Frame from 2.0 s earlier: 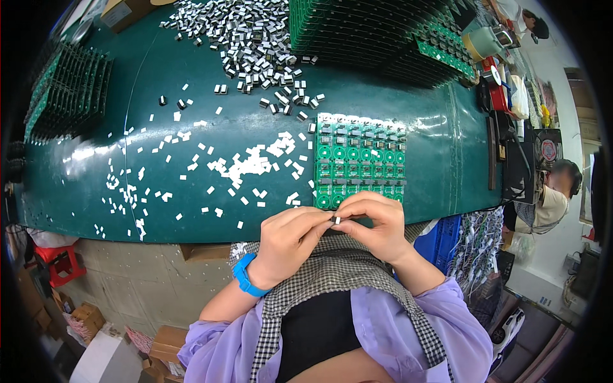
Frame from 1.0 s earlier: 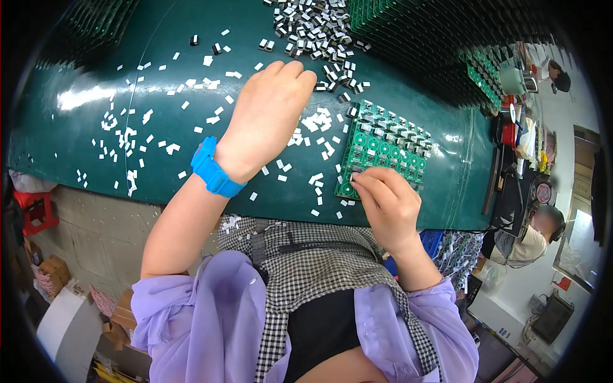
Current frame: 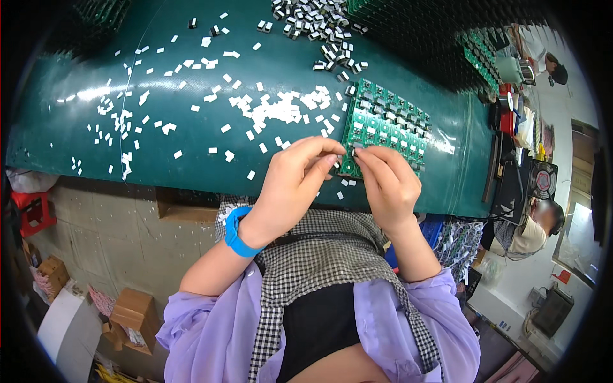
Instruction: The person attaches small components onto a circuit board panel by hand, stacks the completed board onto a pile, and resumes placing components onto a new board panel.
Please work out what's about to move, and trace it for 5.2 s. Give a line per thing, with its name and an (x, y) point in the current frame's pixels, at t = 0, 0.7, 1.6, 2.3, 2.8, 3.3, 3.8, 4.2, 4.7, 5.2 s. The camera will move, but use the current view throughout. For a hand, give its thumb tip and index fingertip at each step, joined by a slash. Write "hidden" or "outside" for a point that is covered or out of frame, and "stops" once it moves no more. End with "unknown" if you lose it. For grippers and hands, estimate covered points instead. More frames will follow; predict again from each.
small black and white component: (338, 161) (338, 162) (345, 175) (361, 198) (362, 209) (365, 195) (372, 162) (366, 162) (369, 161) (371, 160)
left hand: (331, 159)/(340, 152) (333, 157)/(340, 150) (343, 178)/(343, 154) (349, 204)/(347, 193) (351, 207)/(350, 200) (350, 198)/(358, 184) (321, 118)/(329, 106) (310, 81)/(313, 73) (361, 194)/(370, 161) (363, 199)/(364, 182)
right hand: (362, 162)/(362, 151) (362, 161)/(361, 152) (347, 188)/(349, 168) (358, 202)/(363, 191) (357, 212)/(361, 200) (361, 200)/(367, 190) (376, 171)/(379, 161) (373, 171)/(374, 162) (363, 200)/(366, 178) (367, 196)/(375, 182)

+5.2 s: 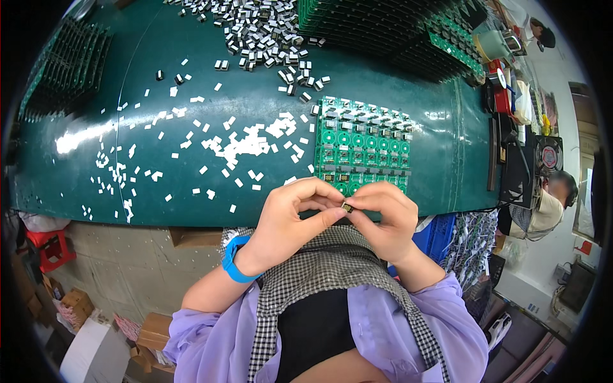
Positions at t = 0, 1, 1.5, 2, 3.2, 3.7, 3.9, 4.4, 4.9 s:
small black and white component: (347, 207) (356, 225) (353, 223) (352, 208) (358, 177) stops
small black and white component: hidden hidden hidden hidden (321, 179) (351, 206) (354, 211) (356, 212) (376, 181)
left hand: (342, 216)/(342, 198) (342, 227)/(343, 222) (338, 228)/(341, 220) (336, 213)/(342, 202) (315, 186)/(321, 173) (340, 211)/(342, 201) (344, 219)/(340, 210) (349, 219)/(349, 207) (322, 163)/(336, 152)
right hand: (347, 212)/(351, 198) (350, 227)/(354, 215) (352, 223)/(355, 214) (352, 212)/(361, 204) (366, 185)/(364, 174) (351, 211)/(354, 197) (352, 215)/(354, 202) (352, 225)/(354, 208) (378, 186)/(382, 176)

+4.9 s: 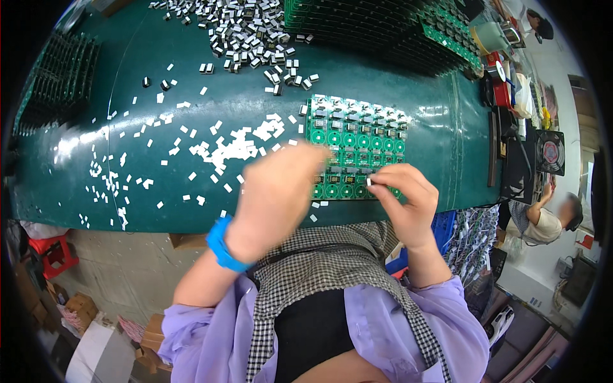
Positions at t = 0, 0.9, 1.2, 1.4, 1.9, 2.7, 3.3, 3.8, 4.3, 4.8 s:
small black and white component: hidden (340, 197) (350, 212) (351, 217) (353, 212) (375, 180) stops
small black and white component: hidden hidden hidden hidden hidden hidden (294, 154) (344, 212) (353, 212) (354, 226)
left hand: (311, 166)/(325, 154) (328, 200)/(331, 185) (338, 213)/(340, 205) (338, 220)/(339, 210) (340, 216)/(345, 203) (274, 91)/(276, 70) (290, 165)/(294, 146) (334, 217)/(339, 195) (338, 215)/(340, 206) (342, 223)/(340, 216)
right hand: (371, 186)/(375, 176) (354, 209)/(358, 191) (351, 217)/(354, 204) (350, 223)/(354, 209) (352, 216)/(358, 204) (381, 184)/(382, 178) (381, 184)/(382, 177) (348, 221)/(348, 203) (351, 218)/(355, 205) (347, 229)/(355, 215)

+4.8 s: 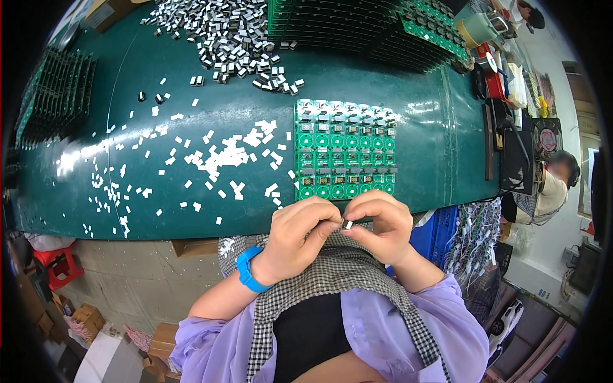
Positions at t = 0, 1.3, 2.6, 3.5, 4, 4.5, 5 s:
small black and white component: (347, 225) (379, 190) (376, 178) stops
small black and white component: hidden hidden (312, 157) (359, 234) (361, 229) (396, 181) (390, 180)
left hand: (336, 224)/(333, 217) (307, 182)/(326, 171) (306, 165)/(311, 152) (349, 234)/(348, 227) (356, 233)/(360, 222) (337, 188)/(352, 158) (332, 203)/(352, 145)
right hand: (341, 230)/(348, 215) (377, 193)/(382, 184) (385, 183)/(385, 178) (355, 238)/(360, 225) (360, 235)/(366, 221) (401, 186)/(405, 179) (398, 183)/(398, 177)

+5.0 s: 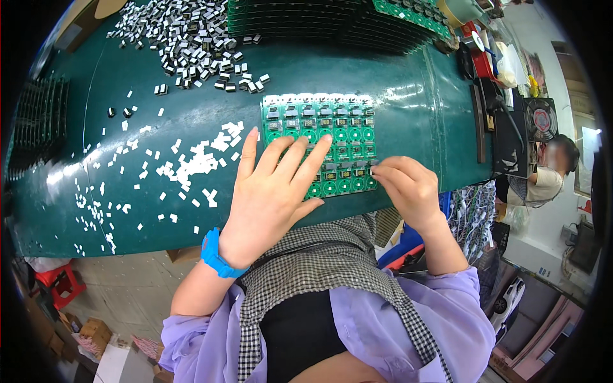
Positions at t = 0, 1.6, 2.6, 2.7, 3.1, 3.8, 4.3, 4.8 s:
green circuit board panel: (321, 144) (321, 144) (321, 144) (321, 144) (321, 144) (320, 145) (320, 146) (344, 146)
small black and white component: (279, 182) (279, 182) (279, 182) (279, 182) (279, 182) (278, 181) (270, 187) (292, 198)
small black and white component: (297, 180) (297, 180) (297, 180) (297, 180) (297, 180) (296, 179) (291, 184) (317, 196)
small black and white component: (314, 178) (314, 178) (314, 178) (314, 178) (314, 178) (313, 178) (311, 183) (340, 193)
small black and white component: (330, 175) (330, 175) (330, 175) (330, 175) (330, 175) (329, 175) (328, 180) (357, 189)
small black and white component: (373, 171) (363, 171) (362, 170) (362, 170) (373, 167) (367, 169) (366, 175) (389, 178)
left hand: (311, 201)/(325, 140) (316, 198)/(325, 137) (317, 199)/(323, 138) (316, 198)/(323, 137) (257, 178)/(247, 171) (264, 162)/(262, 157) (258, 160)/(254, 160) (273, 159)/(270, 160)
right hand: (381, 175)/(380, 168) (363, 229)/(385, 199) (359, 226)/(383, 198) (362, 228)/(386, 200) (395, 155)/(396, 141) (373, 143)/(370, 128) (377, 142)/(372, 127) (407, 141)/(398, 125)

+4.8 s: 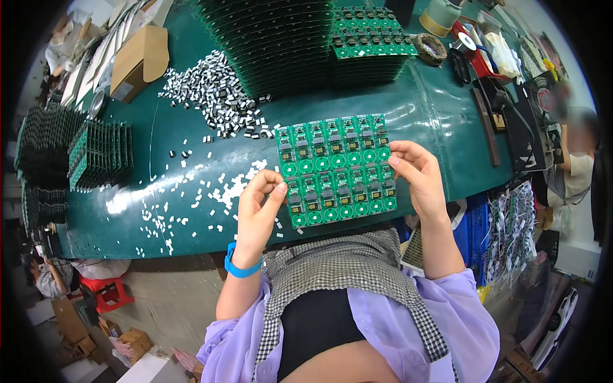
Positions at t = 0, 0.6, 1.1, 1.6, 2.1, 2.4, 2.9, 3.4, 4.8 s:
green circuit board panel: (337, 169) (401, 108) (366, 28) (369, 31) (366, 32) (367, 33) (360, 32) stops
small black and white component: (296, 209) (364, 140) hidden hidden hidden hidden hidden hidden hidden
small black and white component: (312, 206) (382, 139) hidden hidden hidden hidden hidden hidden hidden
small black and white component: (329, 203) (400, 139) hidden hidden hidden hidden hidden hidden hidden
small black and white component: (345, 200) (416, 139) hidden hidden hidden hidden hidden hidden hidden
small black and white component: (360, 197) (419, 139) hidden hidden hidden hidden hidden hidden hidden
small black and white component: (375, 194) (430, 139) hidden hidden hidden hidden hidden hidden hidden
small black and white component: (389, 192) (440, 139) hidden hidden hidden hidden hidden hidden hidden
left hand: (285, 184)/(284, 184) (327, 161)/(329, 149) (190, 173)/(189, 165) (237, 152)/(229, 136) (336, 70)/(337, 70) (336, 59)/(342, 65) (322, 70)/(326, 71) (338, 97)/(319, 67) (348, 88)/(324, 63)
right hand: (393, 158)/(387, 146) (448, 106)/(440, 97) (395, 20)/(390, 17) (396, 22)/(393, 24) (398, 22)/(393, 21) (391, 27)/(387, 26) (393, 23)/(389, 24) (422, 31)/(392, 30) (387, 33)/(382, 31)

